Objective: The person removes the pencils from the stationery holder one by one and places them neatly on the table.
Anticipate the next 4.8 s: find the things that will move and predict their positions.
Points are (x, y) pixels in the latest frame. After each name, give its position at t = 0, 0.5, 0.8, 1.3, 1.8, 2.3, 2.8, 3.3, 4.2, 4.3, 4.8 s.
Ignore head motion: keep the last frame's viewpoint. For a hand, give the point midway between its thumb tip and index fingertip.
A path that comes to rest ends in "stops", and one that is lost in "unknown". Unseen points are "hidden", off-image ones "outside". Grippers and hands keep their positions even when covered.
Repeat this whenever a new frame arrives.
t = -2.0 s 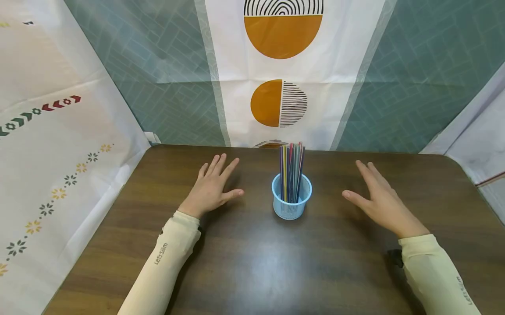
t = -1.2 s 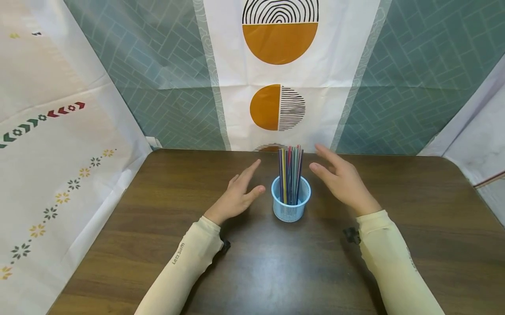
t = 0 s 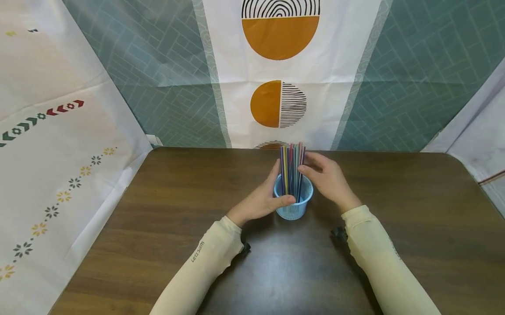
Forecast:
light blue pencil holder: (293, 198) (294, 197) (294, 197) (294, 197) (295, 196) (294, 196) (294, 195) (295, 195) (294, 194) (293, 192) (288, 188)
dark blue pencil: hidden (303, 176) (304, 175) (303, 174) (307, 173) (313, 167) (327, 157) (341, 153) (341, 159) (340, 160) (329, 179)
right hand: (298, 160) (301, 161) (303, 163) (300, 166) (304, 163) (312, 152) (337, 131) (357, 126) (353, 131) (351, 132) (333, 148)

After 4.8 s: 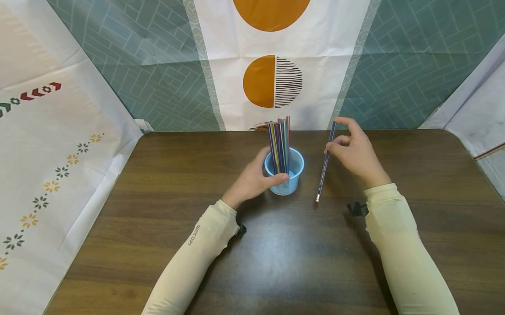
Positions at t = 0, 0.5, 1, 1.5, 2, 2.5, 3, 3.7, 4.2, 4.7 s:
dark blue pencil: (326, 162) (321, 177) (318, 185) (319, 188) (322, 196) (319, 192) (309, 188) stops
right hand: (330, 130) (320, 145) (314, 154) (315, 157) (314, 163) (315, 161) (314, 159) (301, 136) (285, 141) (293, 141)

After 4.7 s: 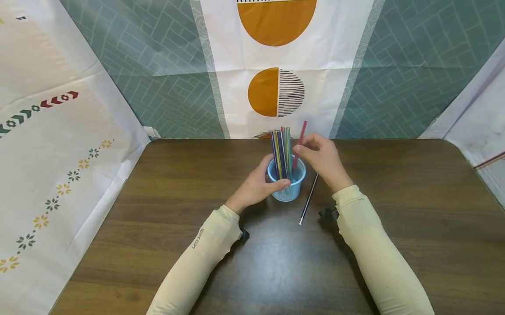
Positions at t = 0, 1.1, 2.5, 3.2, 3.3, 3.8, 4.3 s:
red pencil: (298, 151) (332, 140) (323, 194) (322, 195) (321, 196) (320, 195) (314, 194)
right hand: (295, 147) (344, 115) (326, 169) (323, 169) stops

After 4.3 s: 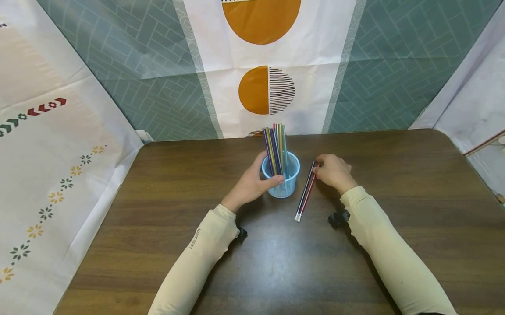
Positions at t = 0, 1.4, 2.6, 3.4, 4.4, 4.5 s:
teal pencil: (285, 156) (285, 156) (285, 156) (285, 156) (291, 151) (293, 149)
right hand: (313, 164) (303, 163) (306, 161) (291, 138) (290, 129) (292, 128)

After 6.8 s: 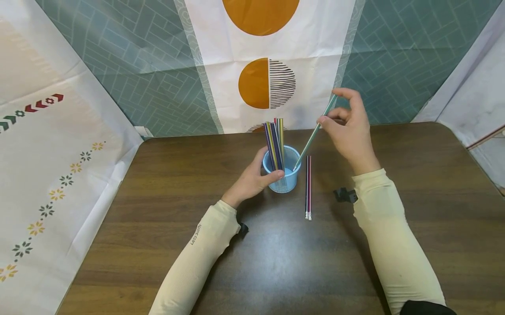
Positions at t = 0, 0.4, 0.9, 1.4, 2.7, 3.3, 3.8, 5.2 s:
teal pencil: (315, 133) (322, 127) (330, 129) (327, 139) (318, 173) (316, 185) (319, 186) (314, 186)
right hand: (324, 103) (334, 98) (341, 99) (335, 108) (318, 147) (314, 156) (312, 159) (307, 142)

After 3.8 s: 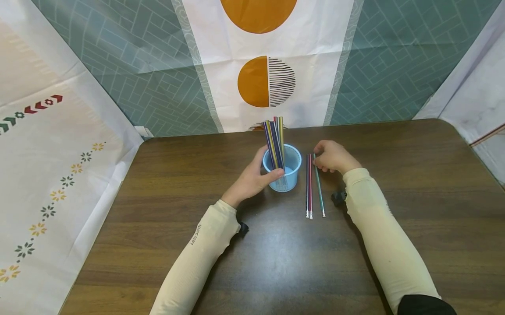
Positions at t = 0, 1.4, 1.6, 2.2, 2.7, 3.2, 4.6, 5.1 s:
yellow pencil: (282, 148) (282, 148) (282, 148) (284, 147) (290, 144) (307, 131) (321, 126) (324, 126)
right hand: (312, 157) (307, 141) (299, 134) (281, 137) (289, 138) (310, 119) (336, 96) (339, 95)

